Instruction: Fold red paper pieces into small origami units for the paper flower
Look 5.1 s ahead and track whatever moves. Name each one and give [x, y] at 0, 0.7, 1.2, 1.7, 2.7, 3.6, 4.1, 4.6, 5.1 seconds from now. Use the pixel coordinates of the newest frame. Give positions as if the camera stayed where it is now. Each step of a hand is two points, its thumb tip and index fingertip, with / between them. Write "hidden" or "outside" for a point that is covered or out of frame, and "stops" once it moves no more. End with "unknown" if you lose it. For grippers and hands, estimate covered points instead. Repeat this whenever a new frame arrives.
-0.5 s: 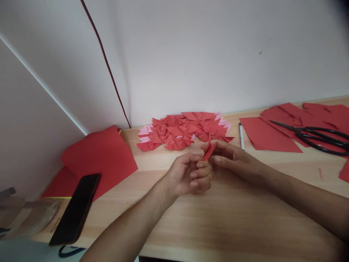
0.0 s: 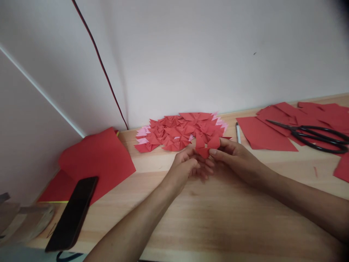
folded red paper piece: [207, 146] [205, 151] [200, 147] [202, 148] [208, 154] [208, 154] [210, 155] [208, 153] [204, 150]
left hand: [204, 166]/[208, 155] [210, 158]/[208, 163] [204, 155]/[201, 158] [206, 155]/[205, 155] [211, 165]/[207, 151] [209, 163]/[205, 151] [211, 164]/[211, 160] [212, 161]/[209, 159] [210, 157]/[207, 155]
right hand: [210, 151]/[209, 154] [210, 152]/[215, 162] [212, 155]/[206, 147] [214, 156]/[211, 158] [213, 158]/[215, 161] [210, 162]/[210, 161] [209, 163]/[212, 166] [207, 160]/[213, 167] [208, 153]/[211, 159]

